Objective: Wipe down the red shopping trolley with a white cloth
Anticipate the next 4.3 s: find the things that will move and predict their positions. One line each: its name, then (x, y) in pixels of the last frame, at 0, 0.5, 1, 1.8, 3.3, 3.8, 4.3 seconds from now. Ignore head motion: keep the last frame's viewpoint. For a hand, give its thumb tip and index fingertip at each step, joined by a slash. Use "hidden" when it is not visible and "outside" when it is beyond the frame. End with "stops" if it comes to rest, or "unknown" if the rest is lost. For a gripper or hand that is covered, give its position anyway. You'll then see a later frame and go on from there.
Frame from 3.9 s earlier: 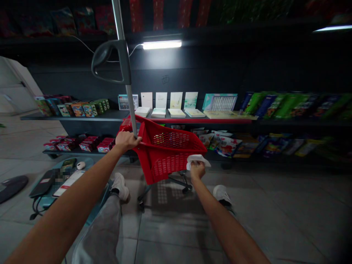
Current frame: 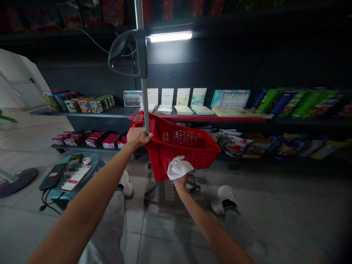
red shopping trolley: (177, 148) (180, 152) (176, 151) (171, 150) (167, 159) (173, 159) (178, 156)
white cloth: hidden (166, 144) (194, 147) (204, 161) (194, 181) (206, 182) (202, 179)
left hand: (153, 133)/(143, 135) (152, 134)/(143, 136) (150, 132)/(140, 135) (157, 147)/(138, 146) (160, 163)/(147, 154) unknown

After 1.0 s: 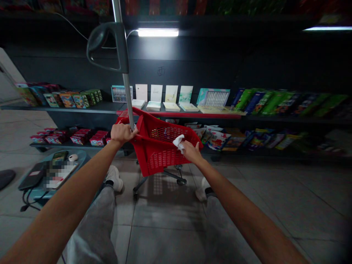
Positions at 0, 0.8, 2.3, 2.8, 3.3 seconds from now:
red shopping trolley: (162, 145) (157, 144) (154, 153) (159, 153) (164, 150)
white cloth: (179, 142) (187, 153) (178, 171) (188, 171) (185, 169)
left hand: (137, 127)/(128, 131) (144, 141)/(126, 141) (148, 156)/(135, 149) unknown
right hand: (184, 148)/(178, 143) (191, 163)/(186, 157) (186, 178)/(178, 175) (196, 179)/(186, 172) (194, 176)/(183, 167)

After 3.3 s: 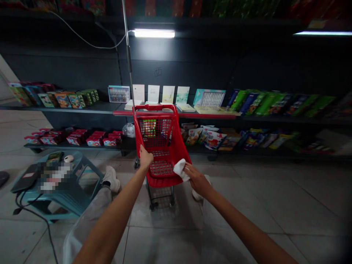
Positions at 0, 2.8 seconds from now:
white cloth: (181, 169) (196, 166)
right hand: (190, 175)/(180, 167) (187, 166)/(189, 164)

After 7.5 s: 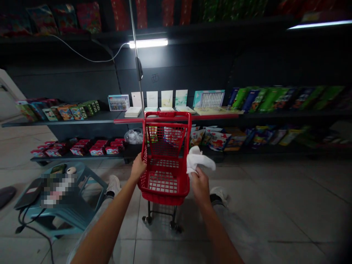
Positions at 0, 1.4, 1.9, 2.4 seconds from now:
red shopping trolley: (166, 161) (167, 172) (169, 179) (169, 179)
white cloth: (198, 160) (168, 201) (160, 138) (149, 127)
left hand: (145, 160)/(145, 153) (146, 137)/(142, 134) (144, 141)/(140, 138) (145, 141)/(140, 138)
right hand: (189, 172)/(185, 164) (186, 212)/(172, 204) (167, 137)/(166, 132) (153, 138)/(147, 134)

